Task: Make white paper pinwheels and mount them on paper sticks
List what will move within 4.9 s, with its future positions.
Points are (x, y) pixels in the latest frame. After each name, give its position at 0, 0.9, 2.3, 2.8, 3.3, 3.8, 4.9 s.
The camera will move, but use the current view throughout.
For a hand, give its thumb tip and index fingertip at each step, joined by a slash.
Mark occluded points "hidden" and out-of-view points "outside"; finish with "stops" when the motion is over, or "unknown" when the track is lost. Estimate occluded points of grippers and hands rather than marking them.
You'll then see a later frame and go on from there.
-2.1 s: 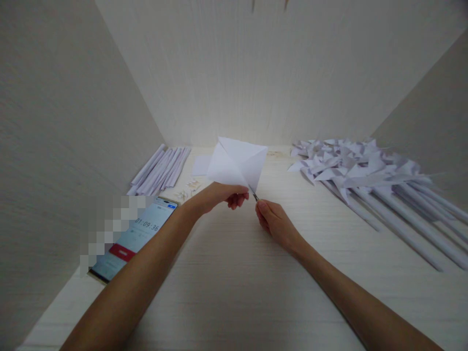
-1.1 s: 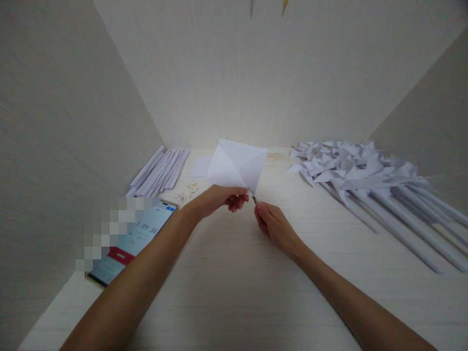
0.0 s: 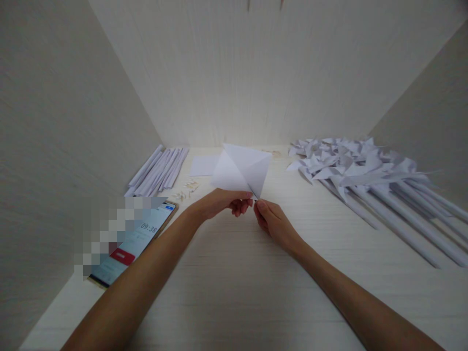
creased white paper square: (241, 170) (240, 172) (250, 174) (250, 175) (251, 176) (245, 169) (241, 177)
small thread snips: (255, 197) (255, 197) (261, 197) (261, 198) (261, 198) (259, 198) (273, 193)
left hand: (253, 196)/(250, 207) (253, 197)/(250, 209) (251, 187)/(247, 201) (251, 187)/(247, 202) (252, 188)/(249, 202) (247, 181)/(245, 193) (259, 193)/(256, 191)
right hand: (256, 198)/(259, 218) (255, 199)/(257, 220) (259, 198)/(260, 215) (258, 197)/(259, 214) (258, 197)/(258, 214) (258, 197)/(258, 215) (257, 197)/(262, 209)

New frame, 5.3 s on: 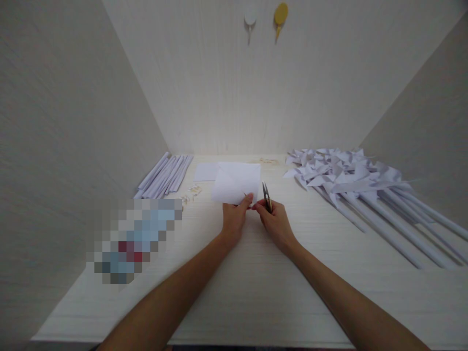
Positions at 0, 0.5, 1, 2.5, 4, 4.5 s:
creased white paper square: (237, 182) (238, 183) (240, 183) (241, 188) (224, 185) (223, 185)
small thread snips: (267, 198) (271, 197) (270, 197) (273, 196) (249, 202) (249, 202)
left hand: (253, 194)/(249, 194) (254, 196)/(248, 194) (255, 196)/(250, 199) (253, 197)/(250, 198) (240, 188)/(239, 191) (240, 189)/(239, 192)
right hand: (255, 204)/(254, 211) (254, 204)/(254, 206) (250, 205)/(253, 208) (254, 200)/(256, 207) (250, 205)/(253, 221) (249, 205)/(255, 222)

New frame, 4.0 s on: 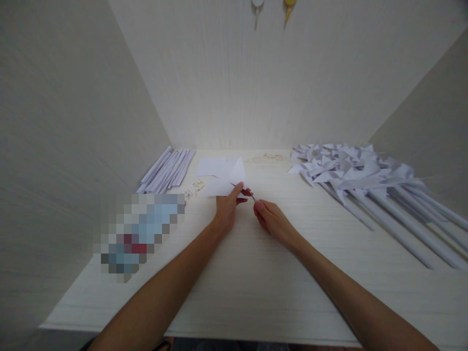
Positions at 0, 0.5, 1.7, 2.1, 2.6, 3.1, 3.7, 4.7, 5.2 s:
creased white paper square: (227, 179) (227, 180) (246, 179) (255, 185) (246, 177) (238, 178) (243, 175) (248, 176) (249, 177)
small thread snips: (254, 197) (253, 197) (277, 191) (298, 190) (268, 195) (269, 194) (274, 193) stops
left hand: (244, 183)/(243, 186) (245, 183)/(243, 187) (241, 182)/(236, 183) (259, 194)/(255, 189) (256, 191)/(249, 195) (250, 186)/(244, 185) (255, 188)/(249, 188) (258, 192)/(253, 188) (258, 192)/(253, 188)
right hand: (254, 200)/(258, 217) (254, 200)/(259, 218) (258, 201)/(267, 201) (280, 186)/(289, 197) (252, 203)/(260, 211) (253, 202)/(253, 205) (255, 199)/(257, 204) (255, 200)/(265, 201) (255, 202)/(265, 202)

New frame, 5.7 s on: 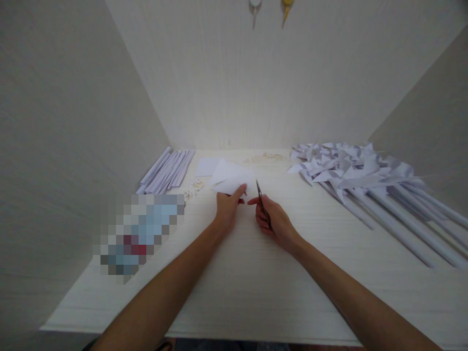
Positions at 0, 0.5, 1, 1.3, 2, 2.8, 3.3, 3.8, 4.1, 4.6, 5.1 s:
creased white paper square: (233, 178) (228, 178) (229, 180) (229, 181) (228, 180) (233, 178) (250, 175) (257, 186) (251, 183) (244, 178) (228, 175)
small thread snips: (262, 201) (252, 200) (251, 200) (250, 200) (251, 199) (268, 194) (273, 193) (301, 188) (289, 188) (270, 193) (267, 196)
left hand: (247, 185)/(244, 187) (242, 181)/(240, 183) (244, 183)/(240, 185) (244, 182)/(241, 184) (244, 182)/(240, 184) (249, 185)/(243, 184) (254, 188)/(249, 183) (259, 195)/(257, 194) (259, 193)/(256, 186) (256, 190)/(251, 182) (244, 183)/(239, 183)
right hand: (260, 194)/(253, 205) (250, 201)/(254, 218) (250, 201)/(255, 219) (250, 200)/(255, 219) (250, 201)/(255, 219) (254, 199)/(260, 205) (253, 203)/(265, 207) (279, 187)/(286, 192) (269, 189)/(273, 194) (255, 200)/(262, 209) (255, 202)/(254, 208)

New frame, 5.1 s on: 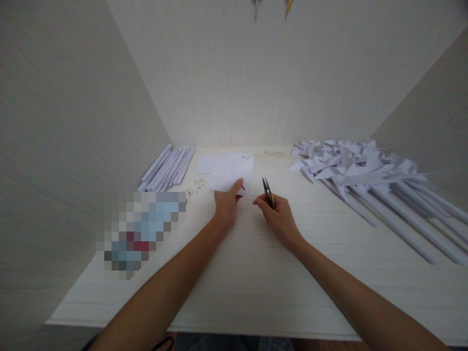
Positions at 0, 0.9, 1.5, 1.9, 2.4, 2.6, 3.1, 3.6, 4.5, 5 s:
creased white paper square: (230, 173) (244, 175) (246, 177) (246, 177) (246, 176) (247, 176) (246, 176) (246, 176) (229, 173) (229, 173)
small thread snips: (268, 193) (273, 191) (274, 190) (273, 190) (273, 190) (273, 190) (273, 189) (275, 189) (251, 197) (253, 196)
left hand: (245, 180)/(240, 181) (257, 187)/(252, 184) (259, 189)/(254, 187) (258, 188)/(253, 187) (258, 188)/(253, 187) (259, 188)/(254, 186) (257, 187)/(252, 185) (257, 187)/(252, 186) (242, 178)/(239, 178) (243, 179)/(239, 178)
right hand: (256, 199)/(256, 205) (252, 200)/(259, 203) (256, 195)/(265, 206) (256, 194)/(266, 205) (256, 196)/(266, 206) (256, 195)/(267, 206) (256, 195)/(263, 204) (258, 192)/(263, 199) (248, 200)/(257, 215) (250, 199)/(258, 216)

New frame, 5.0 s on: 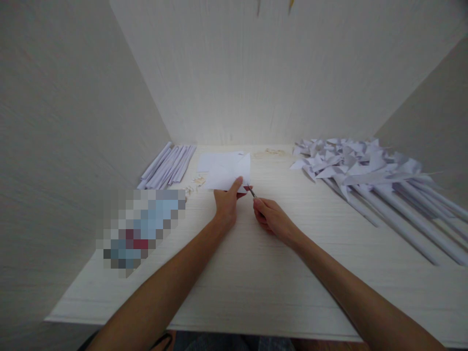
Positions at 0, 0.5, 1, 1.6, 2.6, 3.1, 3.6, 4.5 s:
creased white paper square: (230, 172) (230, 172) (231, 172) (230, 171) (246, 173) (257, 174) (251, 170) (240, 169)
small thread snips: (254, 195) (254, 195) (253, 194) (254, 196) (275, 191) (300, 185) (271, 191) (274, 189)
left hand: (243, 177)/(240, 176) (244, 177)/(240, 177) (244, 178)/(239, 177) (245, 178)/(239, 177) (259, 184)/(252, 185) (255, 183)/(253, 182) (257, 184)/(253, 187) (253, 180)/(247, 179)
right hand: (251, 198)/(259, 215) (252, 198)/(259, 216) (252, 198)/(259, 215) (252, 199)/(259, 216) (252, 199)/(263, 200) (277, 185)/(288, 194) (255, 196)/(264, 206) (256, 196)/(256, 199)

